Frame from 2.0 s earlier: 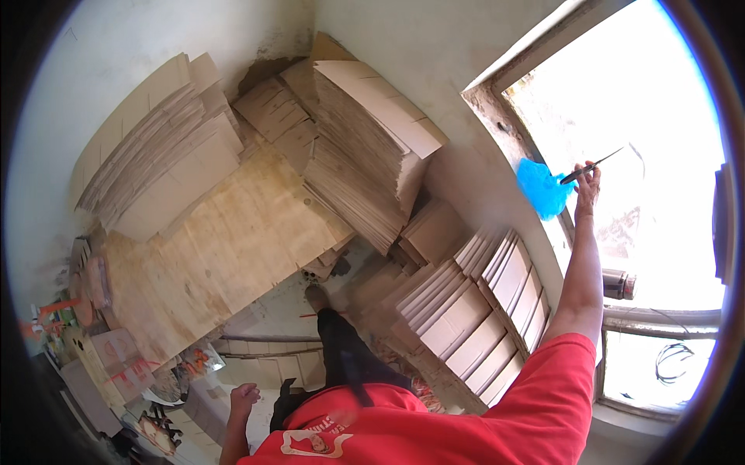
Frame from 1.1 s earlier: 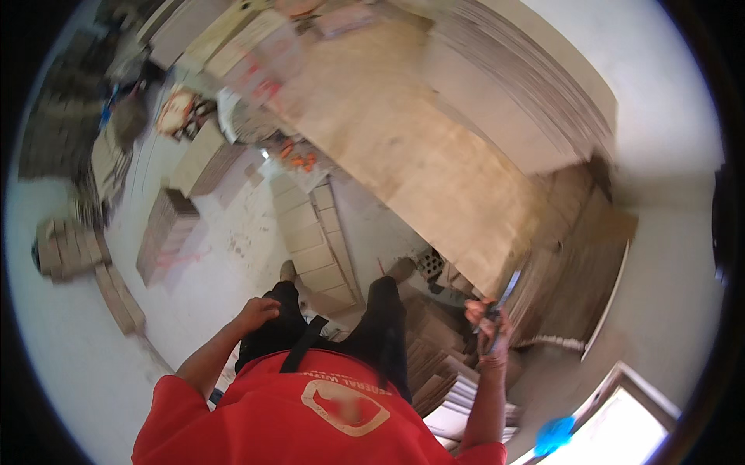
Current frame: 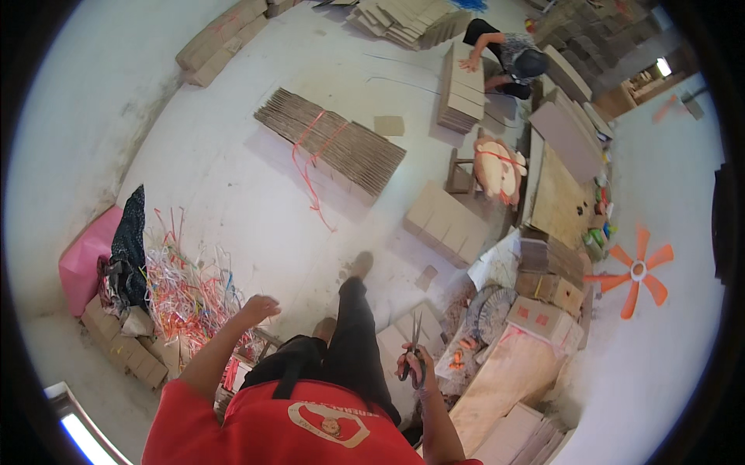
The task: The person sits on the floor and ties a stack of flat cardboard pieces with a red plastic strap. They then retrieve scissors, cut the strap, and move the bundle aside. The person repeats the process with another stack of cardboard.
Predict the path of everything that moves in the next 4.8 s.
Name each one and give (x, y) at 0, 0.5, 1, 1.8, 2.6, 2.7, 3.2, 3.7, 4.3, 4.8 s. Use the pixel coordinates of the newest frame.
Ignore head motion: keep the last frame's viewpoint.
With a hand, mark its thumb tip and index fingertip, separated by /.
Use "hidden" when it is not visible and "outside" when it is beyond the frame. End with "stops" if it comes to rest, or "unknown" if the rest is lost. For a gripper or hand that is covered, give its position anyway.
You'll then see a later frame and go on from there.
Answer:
black-handled scissors: (413, 355) (362, 195) (334, 170) (320, 160) (310, 152) (309, 151) (302, 146) (318, 167) (327, 258) (329, 288)
short red strap offcut: (312, 195) (312, 195) (312, 195) (306, 189) (297, 185) (297, 184) (298, 185) (279, 195) (226, 302) (198, 306)
left hand: (278, 313)/(276, 307) (295, 211)/(288, 200) (313, 175)/(301, 164) (315, 174)/(317, 176) (296, 159)/(298, 161) (295, 158)/(297, 161) (296, 158)/(298, 161) (276, 173)/(275, 176) (233, 274)/(234, 271) (217, 293)/(217, 285)
right hand: (406, 354)/(405, 346) (359, 214)/(359, 214) (334, 183)/(338, 188) (319, 174)/(329, 176) (310, 165)/(319, 170) (308, 163)/(318, 169) (300, 160)/(313, 162) (319, 184)/(328, 183) (323, 270)/(328, 271) (327, 297)/(334, 296)

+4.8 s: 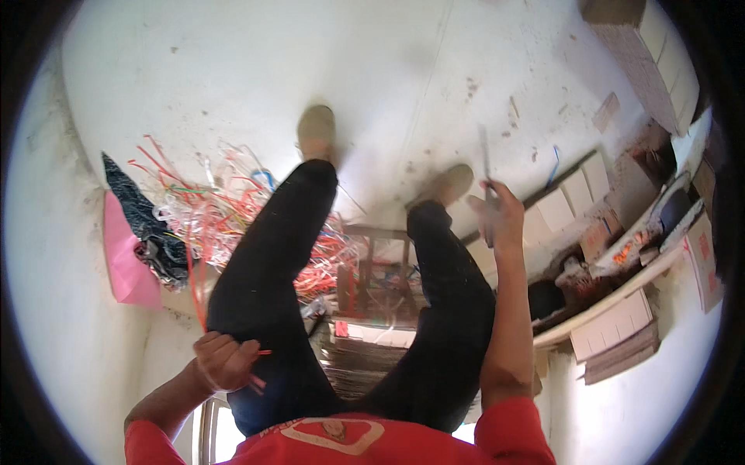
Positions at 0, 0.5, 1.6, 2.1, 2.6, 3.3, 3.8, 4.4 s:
black-handled scissors: (489, 192) (439, 221) (476, 271) (497, 263) (489, 270) stops
short red strap offcut: (254, 366) (279, 359) (289, 331) (255, 321) (262, 325) (274, 331) (277, 329) (282, 330)
stack of flat cardboard pieces: (556, 209) (556, 209) (556, 209) (556, 209) (529, 240) (533, 260) (522, 234) (531, 267)
left hand: (265, 363)/(252, 347) (274, 351)/(267, 338) (281, 325)/(276, 316) (253, 317)/(244, 311) (257, 324)/(250, 318) (271, 328)/(261, 324) (274, 327)/(264, 323) (278, 328)/(268, 322)
right hand: (477, 196)/(487, 183) (451, 249)/(462, 228) (472, 268)/(473, 269) (486, 262)/(490, 265) (492, 227)/(504, 231) (498, 240)/(500, 242) (488, 225)/(493, 229) (486, 247)/(493, 249)

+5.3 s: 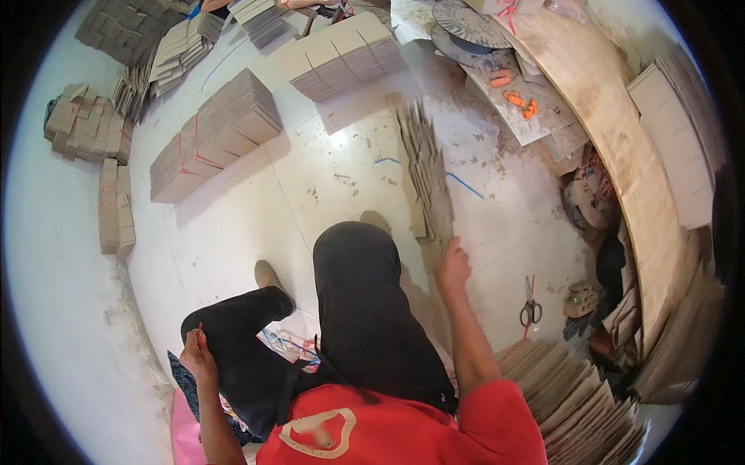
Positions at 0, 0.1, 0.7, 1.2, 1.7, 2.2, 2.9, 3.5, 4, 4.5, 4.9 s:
short red strap offcut: (199, 330) (202, 332) (219, 310) (278, 237) (306, 228) (299, 218) (273, 228) (201, 275) (200, 313) (203, 362) (211, 409)
stack of flat cardboard pieces: (427, 186) (424, 186) (442, 192) (694, 350) hidden hidden hidden hidden hidden hidden hidden
blue plastic strap: (454, 177) (454, 177) (454, 177) (454, 177) (454, 177) (454, 177) (454, 177) (454, 177) (454, 177) (378, 208) (134, 402)
left hand: (201, 332)/(200, 333) (203, 334)/(202, 334) (217, 311)/(217, 311) (281, 232)/(274, 234) (313, 218)/(303, 220) (301, 211)/(295, 212) (284, 217)/(280, 217) (177, 264)/(179, 259) (266, 398)/(268, 398) (302, 427)/(299, 425) (219, 398)/(204, 378)
right hand: (443, 260)/(456, 244) (446, 259)/(456, 242) (460, 270)/(476, 252) unknown

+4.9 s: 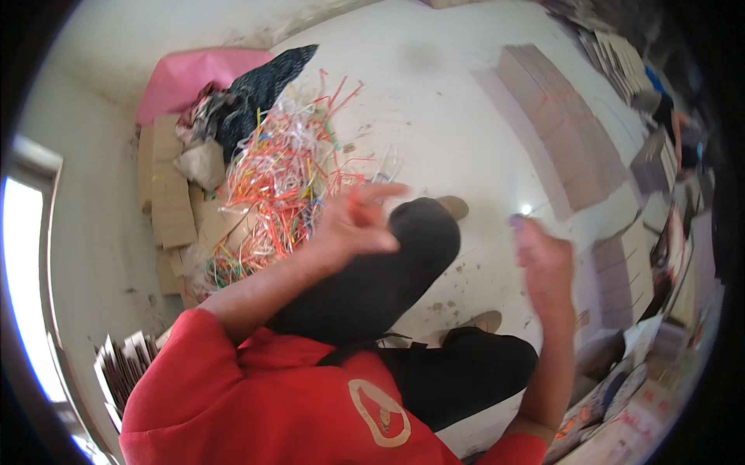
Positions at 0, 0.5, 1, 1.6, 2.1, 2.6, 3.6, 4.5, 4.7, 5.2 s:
short red strap offcut: (354, 205) (164, 195) (211, 252) hidden hidden hidden hidden hidden hidden hidden
blue plastic strap: (516, 221) (152, 196) (203, 238) hidden hidden hidden hidden hidden hidden hidden
long red plastic strap: hidden hidden hidden hidden hidden (341, 176) (555, 267) (474, 283) (564, 386) (584, 305)
left hand: (398, 245)/(401, 191) (165, 196)/(172, 201) (213, 253)/(209, 257) (338, 220)/(342, 202) (355, 233)/(359, 213) (344, 193)/(345, 184) (275, 163)/(279, 157) (274, 159)/(273, 163) (289, 177)/(287, 179) (329, 200)/(333, 191)
right hand: (519, 234)/(516, 230) (361, 240)/(352, 221) (383, 241)/(381, 230) (366, 231)/(362, 218) (366, 229)/(362, 214) (366, 228)/(359, 204) (652, 268)/(644, 266) unknown

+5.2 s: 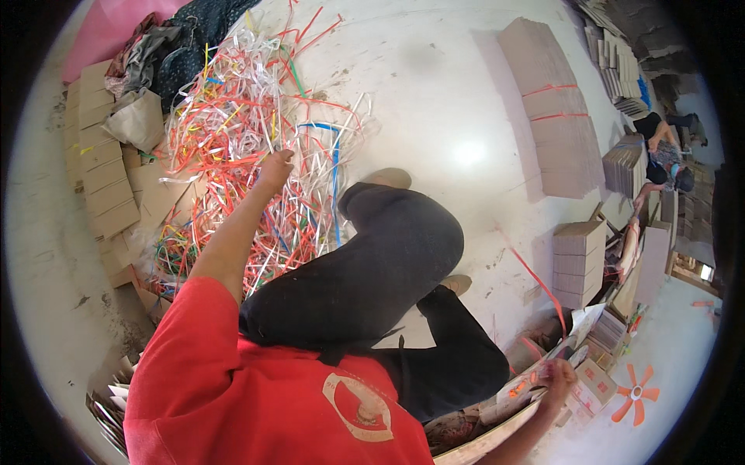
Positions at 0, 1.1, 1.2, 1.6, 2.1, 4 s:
white plastic strap: hidden hidden hidden hidden (281, 161) (416, 235)
left hand: (290, 165)/(293, 153) (170, 213)/(177, 199) (138, 265)/(138, 259) (235, 168)/(235, 161) (292, 162)/(290, 156) (248, 180)/(254, 183)
right hand: (557, 361)/(552, 365) (414, 237)/(417, 206) (413, 239)/(420, 212) (405, 230)/(415, 209) (410, 228)/(417, 213) (616, 293)/(614, 285)

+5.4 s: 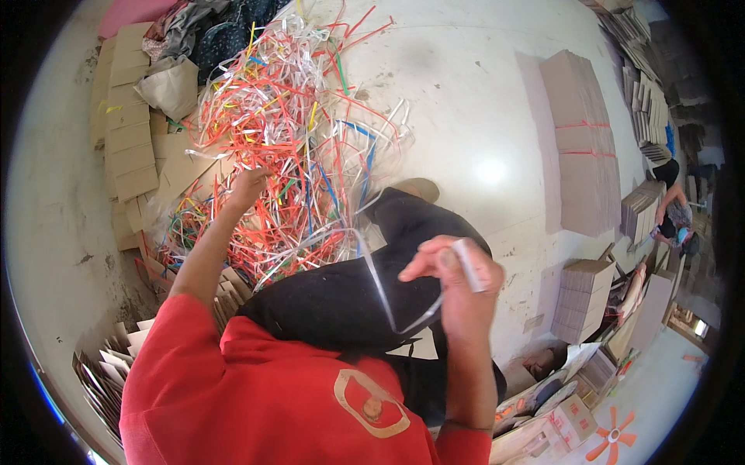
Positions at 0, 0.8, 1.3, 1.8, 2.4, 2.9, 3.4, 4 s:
white plastic strap: (382, 296) (331, 218) (330, 218) (364, 199) hidden hidden hidden hidden
long red plastic strap: hidden hidden hidden (355, 112) (372, 197) (435, 273) (441, 331) (514, 349)
left hand: (266, 183)/(271, 173) (291, 145)/(293, 128) (344, 164)/(348, 141) (356, 148)/(363, 134) (354, 190)/(369, 179) (256, 199)/(265, 191) (190, 175)/(190, 173) (361, 182)/(371, 161)
right hand: (451, 250)/(432, 249) (315, 289)/(308, 280) (296, 287)/(287, 266) (335, 269)/(332, 243) (382, 211)/(379, 194) (588, 308)/(583, 304) (621, 426)/(623, 418) (592, 420)/(590, 413)

